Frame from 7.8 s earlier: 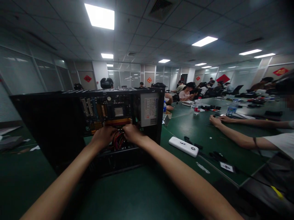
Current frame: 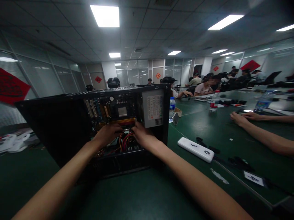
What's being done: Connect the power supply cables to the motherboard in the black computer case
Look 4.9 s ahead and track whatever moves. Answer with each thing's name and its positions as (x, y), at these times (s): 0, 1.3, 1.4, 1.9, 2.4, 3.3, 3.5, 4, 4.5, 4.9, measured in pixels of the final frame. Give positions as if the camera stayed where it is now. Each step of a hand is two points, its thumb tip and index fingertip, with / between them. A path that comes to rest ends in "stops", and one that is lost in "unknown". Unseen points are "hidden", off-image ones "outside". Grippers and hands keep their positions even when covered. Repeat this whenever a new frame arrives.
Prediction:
right hand: (134, 134)/(132, 134) (132, 138)/(132, 138) (132, 138)/(132, 138) (132, 139)/(131, 137) (132, 139)/(132, 138) (132, 139)/(131, 138) (132, 140)/(132, 138) (132, 140)/(131, 138) (131, 139)/(131, 138) (127, 134)/(125, 135)

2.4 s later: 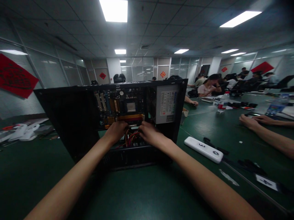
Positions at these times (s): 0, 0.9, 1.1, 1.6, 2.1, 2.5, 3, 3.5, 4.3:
right hand: (141, 134)/(140, 133) (140, 135)/(139, 133) (140, 135)/(140, 133) (140, 135)/(139, 133) (140, 134)/(139, 133) (135, 129)/(133, 129) (136, 128)/(135, 128) stops

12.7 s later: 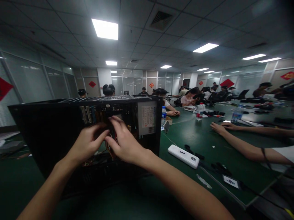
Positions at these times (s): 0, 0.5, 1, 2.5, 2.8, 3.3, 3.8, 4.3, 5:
bundle of multicolored power supply cables: (111, 151) (118, 148) (117, 148) (119, 146) (116, 148) (119, 146) stops
left hand: (110, 131)/(112, 127) (117, 138)/(117, 129) (116, 136)/(116, 129) (116, 137)/(119, 130) (113, 137)/(117, 131) (115, 136)/(116, 131) (114, 140)/(117, 139) stops
right hand: (107, 138)/(107, 119) (114, 134)/(114, 134) (116, 133)/(117, 132) (124, 130)/(118, 128) (116, 145)/(113, 130) (127, 138)/(125, 138) (130, 139)/(127, 140) (129, 141)/(126, 142) (127, 143)/(126, 143)

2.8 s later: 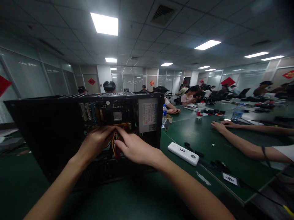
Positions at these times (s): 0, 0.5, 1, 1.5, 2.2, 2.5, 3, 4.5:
left hand: (113, 135)/(117, 129) (114, 133)/(116, 128) (114, 137)/(117, 137) stops
right hand: (116, 142)/(113, 127) (127, 135)/(125, 135) (130, 137)/(127, 138) (128, 139)/(126, 139) (127, 141)/(126, 140) (127, 141)/(126, 141) (126, 140)/(124, 140) (121, 135)/(119, 135)

